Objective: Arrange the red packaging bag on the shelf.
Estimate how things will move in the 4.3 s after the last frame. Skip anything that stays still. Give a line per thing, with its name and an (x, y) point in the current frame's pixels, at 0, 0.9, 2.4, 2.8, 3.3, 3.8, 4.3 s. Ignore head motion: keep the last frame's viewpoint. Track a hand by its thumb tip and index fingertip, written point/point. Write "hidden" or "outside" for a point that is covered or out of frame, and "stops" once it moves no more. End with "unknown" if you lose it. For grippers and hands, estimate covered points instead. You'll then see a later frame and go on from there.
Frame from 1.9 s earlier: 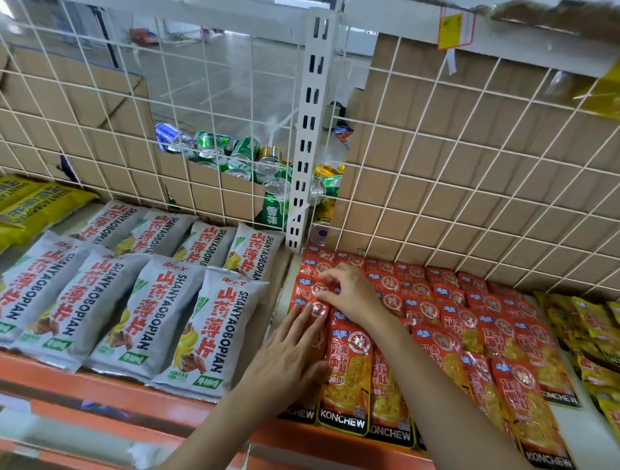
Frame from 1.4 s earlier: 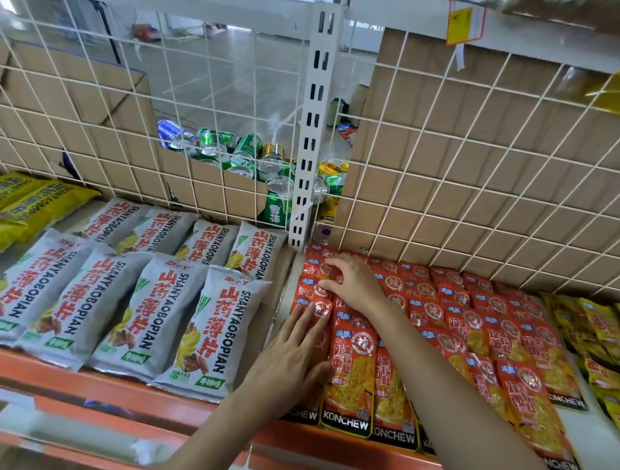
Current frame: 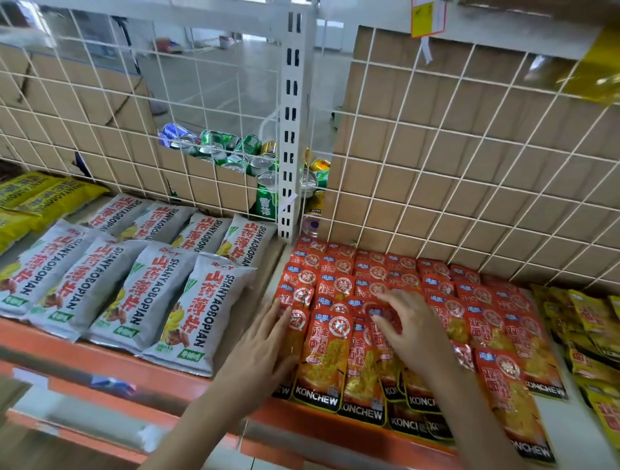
left hand: (299, 359)/(286, 298) (318, 312)/(325, 275) (312, 305)/(316, 270) (332, 369)/(338, 327) (333, 403)/(338, 342) (332, 400)/(340, 335) (332, 393)/(343, 328)
right hand: (370, 311)/(374, 287) (364, 295)/(367, 274) (335, 296)/(342, 296) (337, 292)/(344, 294) (337, 293)/(340, 293) (344, 293)/(351, 297) (364, 316)/(363, 316)

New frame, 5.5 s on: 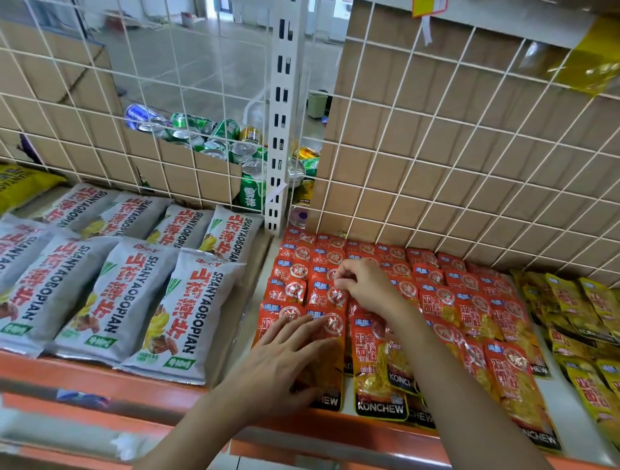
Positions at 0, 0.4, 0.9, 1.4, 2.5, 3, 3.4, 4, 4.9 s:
left hand: (324, 395)/(336, 339) (325, 395)/(337, 337) (328, 376)/(333, 324) (325, 370)/(327, 322) (329, 343)/(317, 310) (342, 341)/(327, 305) (360, 320)/(348, 275) (370, 305)/(354, 266) (366, 299)/(367, 269)
right hand: (334, 279)/(333, 282) (329, 284)/(331, 285) (328, 283)/(329, 285) (328, 284)/(327, 285) (326, 261)/(332, 264) (368, 254)/(367, 252) (360, 269)/(361, 264) (367, 261)/(370, 261) (371, 288)/(377, 292)

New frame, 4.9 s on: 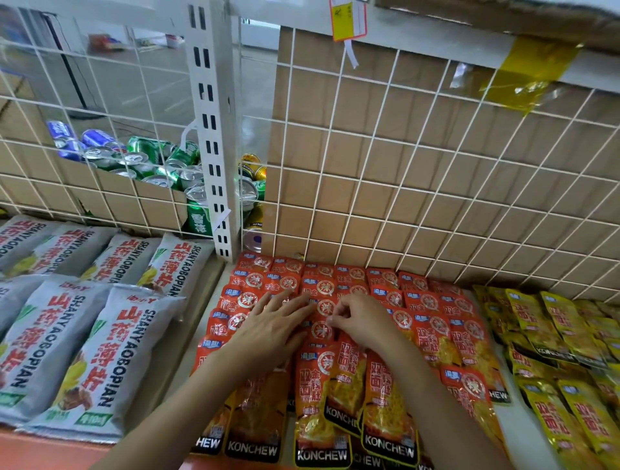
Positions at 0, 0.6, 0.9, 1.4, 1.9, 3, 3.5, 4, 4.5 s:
red KONCHEW snack packet: (346, 383) (346, 383) (346, 383) (346, 383) (346, 385) (368, 391) (360, 328) stops
red KONCHEW snack packet: (387, 407) (387, 407) (387, 407) (387, 407) (387, 407) (387, 407) (411, 391) (408, 416) (408, 416)
left hand: (310, 330)/(319, 295) (315, 328)/(321, 292) (315, 296)/(317, 279) (309, 319)/(308, 311) (321, 336)/(313, 324) (349, 332)/(350, 323) (341, 436)/(339, 345) (328, 445)/(330, 380) (327, 442)/(328, 383)
right hand: (323, 315)/(330, 319) (324, 319)/(331, 320) (327, 318)/(331, 320) (329, 309)/(335, 312) (349, 340)/(358, 312) (349, 365)/(368, 326) (401, 365)/(417, 329) (343, 351)/(343, 312) (315, 351)/(316, 306)

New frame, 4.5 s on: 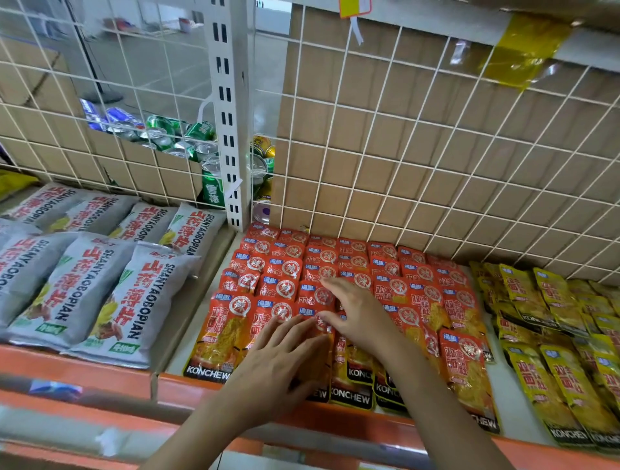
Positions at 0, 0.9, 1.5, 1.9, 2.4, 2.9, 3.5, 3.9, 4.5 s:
red KONCHEW snack packet: (349, 386) (349, 386) (349, 386) (349, 386) (355, 358) (357, 358) (359, 349) (360, 329) (366, 316)
red KONCHEW snack packet: (390, 366) (390, 366) (393, 354) (395, 351) (425, 374) stops
left hand: (323, 382)/(326, 335) (325, 338)/(328, 310) (336, 338)/(336, 309) (343, 341)/(341, 312) (350, 314)/(350, 273) (345, 269)/(347, 252) (347, 262)/(345, 262) (352, 256)/(350, 253) (353, 286)/(356, 284)
right hand: (315, 308)/(318, 270) (366, 304)/(382, 277) (365, 326)/(393, 287) (382, 329)/(407, 295) (345, 339)/(361, 305) (348, 334)/(365, 309) (357, 312)/(355, 306) (362, 294)/(358, 290) (379, 288)/(379, 285)

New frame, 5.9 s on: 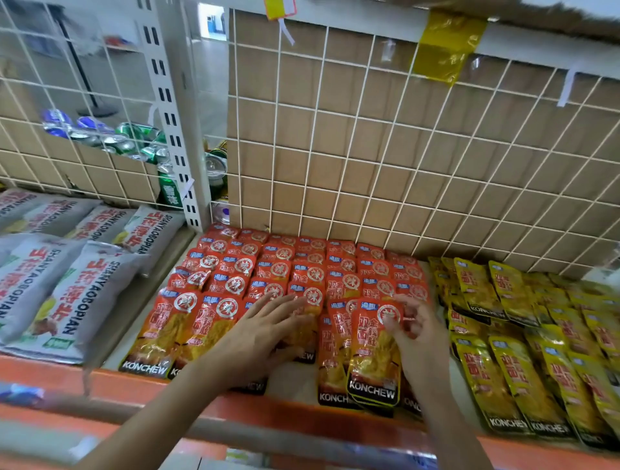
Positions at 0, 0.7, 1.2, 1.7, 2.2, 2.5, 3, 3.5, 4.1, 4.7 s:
red KONCHEW snack packet: (376, 351) (293, 339) (294, 354) stops
left hand: (305, 346)/(317, 313) (291, 333)/(290, 282) (294, 353)/(297, 317) (302, 379)/(299, 322) (297, 380)/(297, 326) (299, 361)/(302, 314) (303, 356)/(297, 317) (303, 355)/(296, 316) (304, 318)/(304, 279) (320, 350)/(310, 315)
right hand: (381, 319)/(389, 297) (334, 314)/(338, 287) (336, 324)/(339, 303) (302, 307)/(309, 271) (298, 311)/(303, 273) (303, 290)/(309, 260) (298, 295)/(309, 256) (299, 294)/(309, 256) (318, 258)/(329, 234) (370, 323)/(387, 302)

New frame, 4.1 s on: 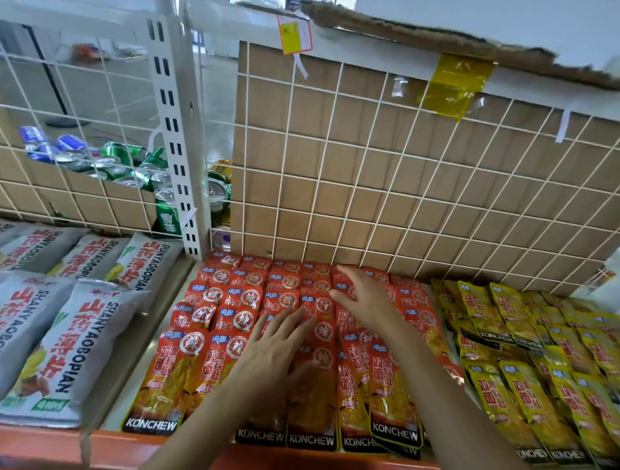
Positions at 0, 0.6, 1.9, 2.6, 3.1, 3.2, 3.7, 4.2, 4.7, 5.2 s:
red KONCHEW snack packet: (355, 399) (355, 399) (355, 399) (355, 399) (354, 396) (355, 396) (353, 383) (354, 360) stops
red KONCHEW snack packet: hidden (396, 442) (393, 440) (396, 400) (399, 405) stops
red KONCHEW snack packet: (391, 391) (394, 392) (396, 393) (435, 385) (451, 395) (450, 395) (442, 386) (439, 381) (437, 403) (437, 403)
left hand: (323, 357)/(316, 311) (338, 388)/(321, 347) (370, 358)/(368, 326) (403, 373)/(398, 338) (366, 367)/(357, 331) (367, 362)/(357, 332) (355, 335)/(355, 331) (347, 315)/(345, 304) (371, 397)/(374, 363) (369, 401)/(370, 367)
right hand: (328, 288)/(336, 261) (388, 357)/(401, 332) (381, 372)/(400, 336) (413, 360)/(442, 323) (426, 378)/(467, 335) (428, 377)/(462, 335) (424, 364)/(434, 333) (416, 355)/(422, 325) (372, 318)/(366, 291) (358, 321)/(353, 291)

